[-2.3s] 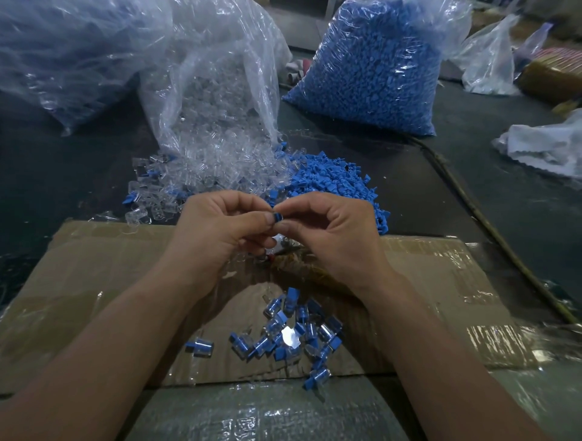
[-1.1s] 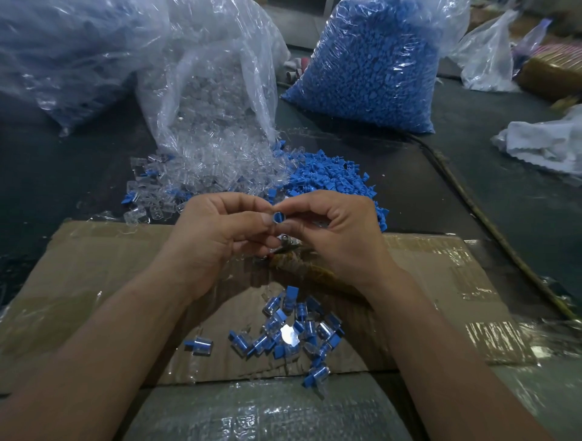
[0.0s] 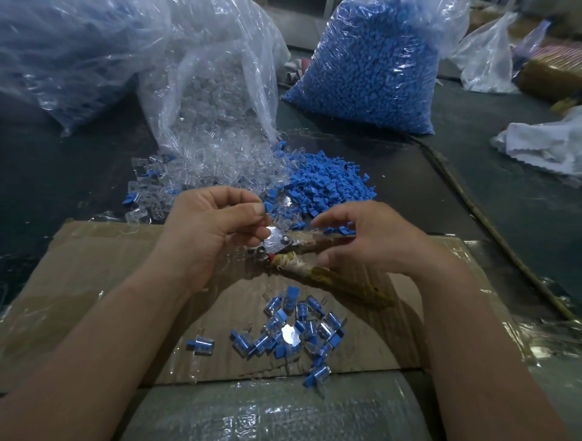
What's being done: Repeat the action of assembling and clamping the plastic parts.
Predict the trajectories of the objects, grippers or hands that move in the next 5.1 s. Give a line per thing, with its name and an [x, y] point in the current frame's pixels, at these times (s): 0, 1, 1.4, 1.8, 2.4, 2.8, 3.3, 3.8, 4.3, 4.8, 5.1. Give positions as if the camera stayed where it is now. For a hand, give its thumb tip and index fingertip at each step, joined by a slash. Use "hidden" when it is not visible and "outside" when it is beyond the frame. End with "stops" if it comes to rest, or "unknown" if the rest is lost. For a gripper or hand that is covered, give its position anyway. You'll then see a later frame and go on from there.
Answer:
metal pliers with taped handle: [300, 260] [313, 213] [305, 210] [300, 214] [299, 216] [298, 215] [307, 226] [296, 252] [300, 258] [299, 262] [299, 262]
blue and clear plastic assembly: [267, 208] [245, 188] [250, 190] [248, 190] [250, 192] [249, 191] [304, 272] hidden hidden hidden hidden
left hand: [263, 214]/[263, 208] [244, 195]/[243, 188] [248, 199]/[248, 190] [250, 195]/[248, 189] [252, 195]/[251, 192] [250, 196]/[248, 192] [298, 274]/[304, 266] [249, 203]/[245, 200] [233, 213]/[225, 189] [230, 207]/[227, 204] [230, 207]/[228, 209]
right hand: [310, 262]/[301, 223] [325, 229]/[323, 219] [294, 225]/[309, 214] [286, 231]/[301, 219] [287, 234]/[303, 230] [286, 232]/[293, 219] [292, 243]/[307, 224] [281, 280]/[292, 243] [280, 260]/[295, 242] [287, 242]/[297, 234] [287, 242]/[297, 235]

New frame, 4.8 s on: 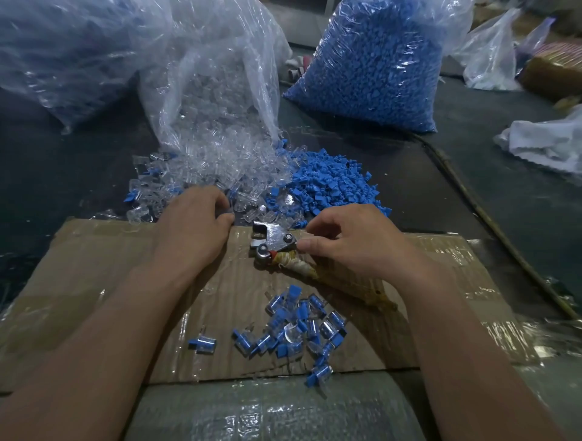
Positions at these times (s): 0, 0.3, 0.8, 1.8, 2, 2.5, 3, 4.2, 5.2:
clear plastic shell: hidden hidden [270, 208] [275, 206] [271, 204] [273, 209] [275, 216] [279, 213] [282, 213]
blue plastic insert: hidden hidden hidden [313, 185] [298, 193] [286, 202] [280, 214] [284, 212] [286, 211]
left hand: [231, 205]/[228, 202] [231, 205]/[230, 207] [273, 204]/[273, 201] [283, 224]/[283, 191] [284, 225]/[280, 193] [284, 223]/[280, 204] [287, 226]/[289, 208] [289, 224]/[285, 216] [284, 225]/[291, 215]
right hand: [289, 240]/[299, 232] [289, 240]/[299, 234] [264, 230]/[272, 213] [312, 185]/[311, 177] [298, 196]/[290, 187] [291, 204]/[276, 187] [276, 220]/[274, 210] [271, 227]/[270, 199] [280, 225]/[277, 184]

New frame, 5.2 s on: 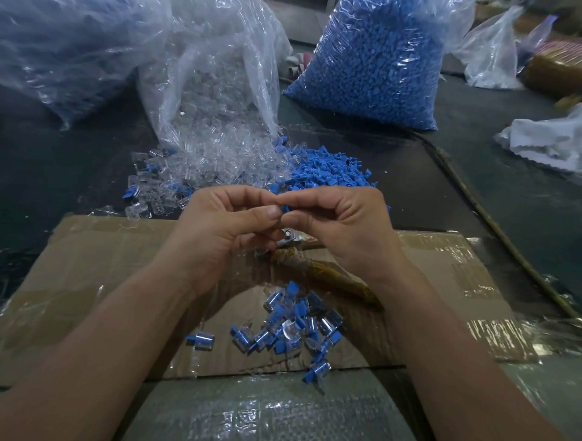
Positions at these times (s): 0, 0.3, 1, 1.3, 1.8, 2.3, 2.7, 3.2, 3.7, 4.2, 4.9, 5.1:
metal pliers with taped handle: [301, 259] [301, 259] [301, 259] [301, 259] [301, 259] [302, 257] [302, 233] [304, 201] [298, 208] [296, 211] [320, 195] [313, 214]
clear plastic shell: [280, 210] [281, 213] [282, 218] [283, 219] [266, 201] [262, 196] [256, 191] [249, 184] [247, 183] [247, 184] [259, 192] [302, 249]
blue plastic insert: [285, 208] [286, 209] [285, 218] [287, 219] [269, 198] [264, 193] [256, 187] [248, 181] [245, 180] [246, 181] [261, 189] [302, 257]
left hand: [282, 222]/[289, 212] [282, 231]/[288, 214] [283, 231]/[288, 222] [287, 232]/[289, 222] [265, 209]/[265, 204] [261, 202]/[257, 195] [252, 198]/[251, 189] [250, 192]/[249, 185] [250, 189]/[247, 183] [253, 190]/[248, 184] [254, 196]/[261, 188] [292, 257]/[300, 246]
right hand: [278, 222]/[276, 181] [278, 221]/[280, 172] [278, 228]/[275, 191] [281, 226]/[276, 191] [296, 238]/[296, 198] [301, 286]/[294, 229] [310, 245]/[312, 236] [289, 219]/[305, 204] [283, 231]/[295, 215] [285, 231]/[293, 221] [310, 216]/[318, 200] [301, 231]/[312, 211]

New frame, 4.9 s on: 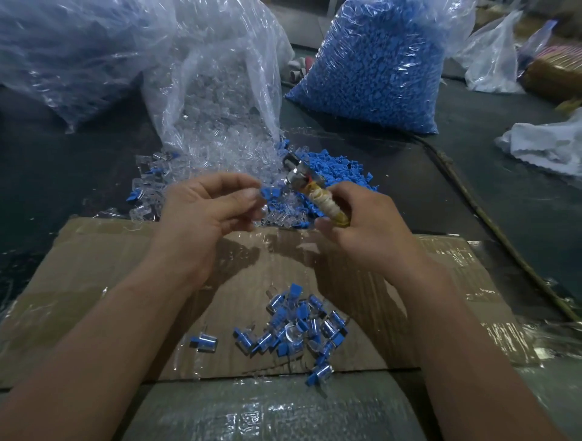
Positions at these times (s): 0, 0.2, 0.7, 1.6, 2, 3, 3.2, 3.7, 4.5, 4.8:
metal pliers with taped handle: [323, 198] [315, 217] [301, 240] [304, 262] stops
clear plastic shell: [263, 195] [305, 252] hidden hidden hidden hidden hidden hidden hidden hidden
blue plastic insert: [265, 193] [305, 260] hidden hidden hidden hidden hidden hidden hidden hidden
clear plastic shell: hidden hidden hidden hidden [243, 216] [259, 203] [262, 200] [264, 206] [280, 211] [278, 211]
blue plastic insert: hidden hidden hidden hidden hidden hidden hidden [334, 203] [296, 207] [288, 210]
left hand: [258, 199]/[264, 191] [295, 260]/[303, 249] [256, 193]/[260, 192] [242, 212]/[256, 189] [235, 210]/[241, 196] [258, 212]/[263, 193] [269, 218]/[268, 191] [273, 225]/[268, 210] [277, 216]/[277, 210] [282, 216]/[278, 207]
right hand: [312, 219]/[321, 203] [303, 234]/[314, 214] [287, 263]/[291, 227] [300, 236]/[307, 228] [309, 225]/[315, 225] [315, 218]/[320, 206] [317, 218]/[323, 213] [338, 202]/[328, 193] [299, 202]/[290, 198] [294, 202]/[287, 196]

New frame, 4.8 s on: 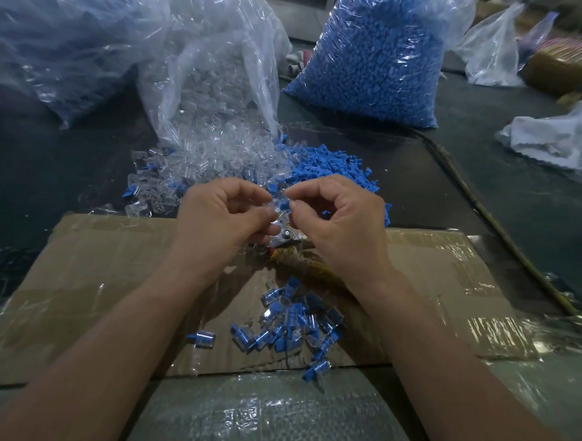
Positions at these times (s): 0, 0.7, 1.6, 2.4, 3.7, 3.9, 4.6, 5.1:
metal pliers with taped handle: [301, 258] [301, 258] [301, 258] [301, 258] [308, 233] [324, 212] [306, 208] [304, 211]
clear plastic shell: [275, 206] [272, 210] [275, 211] [275, 214] [251, 188] [249, 188] [256, 188] [257, 189]
blue plastic insert: [285, 205] [279, 205] [283, 209] [280, 214] [250, 184] [248, 183] [255, 185] [255, 186]
left hand: [278, 211]/[275, 202] [279, 213]/[278, 202] [274, 219]/[285, 211] [278, 219]/[276, 211] [249, 195]/[248, 186] [248, 192]/[246, 185] [255, 192]/[253, 185] [256, 192]/[257, 187]
right hand: [290, 196]/[284, 190] [272, 215]/[269, 189] [283, 213]/[280, 183] [279, 218]/[274, 197] [316, 239]/[314, 228] [321, 221]/[328, 213] [287, 220]/[306, 210] [291, 225]/[295, 215]

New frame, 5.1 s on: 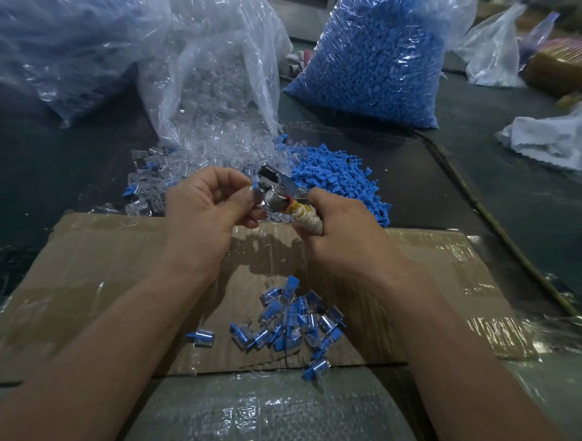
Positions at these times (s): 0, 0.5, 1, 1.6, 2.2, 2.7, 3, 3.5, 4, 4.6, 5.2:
metal pliers with taped handle: [305, 211] [303, 210] [312, 231] [299, 249] [303, 254] stops
clear plastic shell: [257, 188] [255, 186] [300, 237] hidden hidden hidden hidden hidden hidden hidden hidden
blue plastic insert: [256, 185] [253, 184] [302, 243] hidden hidden hidden hidden hidden hidden hidden hidden
clear plastic shell: hidden hidden hidden hidden hidden [226, 188] [249, 197] [262, 203] [269, 208] [266, 207] [277, 206]
left hand: [256, 191]/[258, 187] [254, 191]/[256, 187] [293, 249]/[295, 236] [241, 195]/[241, 188] [225, 200]/[225, 191] [232, 198]/[230, 183] [248, 201]/[250, 194] [254, 206]/[258, 202] [266, 210]/[269, 200] [267, 206]/[270, 200] [272, 209]/[282, 200]
right hand: [291, 225]/[295, 215] [289, 220]/[299, 213] [288, 243]/[307, 223] [282, 278]/[290, 230] [302, 215]/[312, 216] [337, 197]/[337, 203] [335, 216]/[337, 214] [331, 214]/[331, 218] [320, 199]/[323, 208] [281, 216]/[288, 226] [274, 224]/[284, 232]

